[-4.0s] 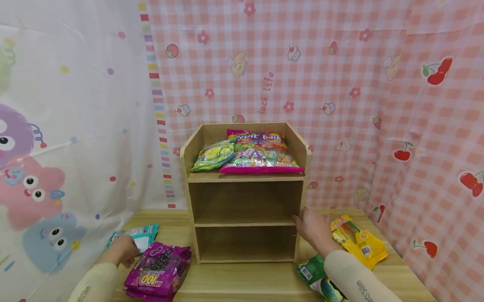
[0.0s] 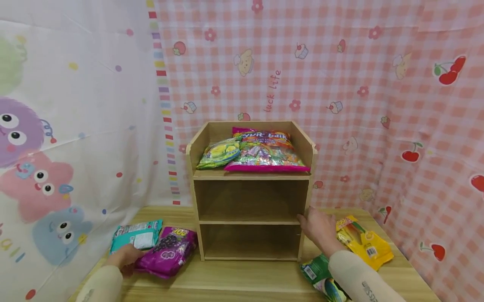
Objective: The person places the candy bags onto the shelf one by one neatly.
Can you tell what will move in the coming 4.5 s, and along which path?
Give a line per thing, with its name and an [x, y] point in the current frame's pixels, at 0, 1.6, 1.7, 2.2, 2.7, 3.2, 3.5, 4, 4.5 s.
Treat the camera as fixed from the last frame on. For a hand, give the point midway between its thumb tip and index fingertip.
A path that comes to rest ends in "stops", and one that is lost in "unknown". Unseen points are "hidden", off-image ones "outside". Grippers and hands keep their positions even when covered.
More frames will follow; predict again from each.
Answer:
purple Lot 100 candy bag: [167, 251] [171, 245] [171, 245] [172, 244] [173, 243] [172, 244] [168, 241] [162, 214] hidden
left hand: [146, 253] [152, 238] [153, 238] [162, 241] [164, 237] [161, 235] [157, 230] [149, 213] unknown

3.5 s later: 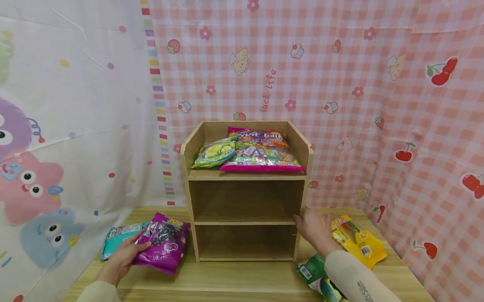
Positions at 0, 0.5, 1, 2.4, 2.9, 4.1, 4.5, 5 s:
purple Lot 100 candy bag: [163, 242] [156, 215] hidden [219, 218] [221, 205] [220, 203] stops
left hand: [151, 232] [143, 214] unknown

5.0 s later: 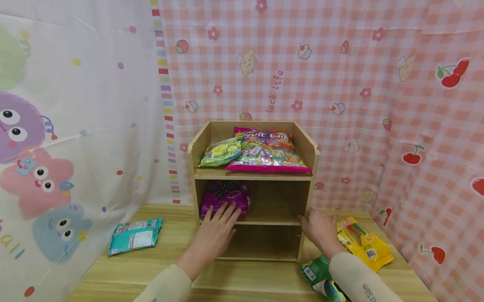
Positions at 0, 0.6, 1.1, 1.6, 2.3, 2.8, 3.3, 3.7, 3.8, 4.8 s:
left hand: [237, 215] [233, 224] [234, 219] [233, 218] [213, 221] [201, 218] [196, 208] [199, 209] [200, 210] [200, 213]
right hand: [300, 217] [299, 217] [299, 217] [300, 218] [300, 217] [300, 218] [299, 217] [300, 217] [300, 217] [312, 238]

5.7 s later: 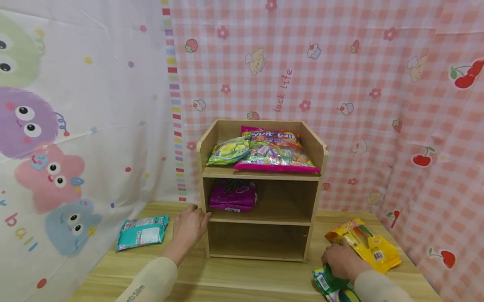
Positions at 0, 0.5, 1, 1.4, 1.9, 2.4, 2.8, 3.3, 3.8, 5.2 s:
green Fox's candy bag: [336, 284] [327, 255] [335, 281] [335, 280] [337, 274] [341, 245] [350, 219] [319, 216] [280, 214] [282, 208]
right hand: [325, 262] [330, 236] [349, 260] [339, 268] [338, 264] [345, 237] [350, 222] [324, 219] [295, 208] [272, 228]

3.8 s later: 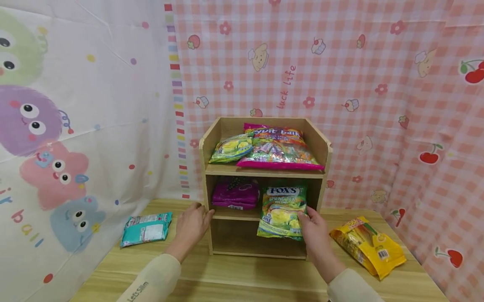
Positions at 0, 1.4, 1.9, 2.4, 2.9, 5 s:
green Fox's candy bag: [283, 212] [285, 206] [286, 205] [285, 202] [285, 197] [285, 197]
yellow Lot 100 candy bag: [368, 246] [368, 246] [368, 246] [368, 246] [368, 246] [344, 263]
right hand: [298, 206] [275, 226] [272, 226] [270, 225] [281, 226] [354, 254]

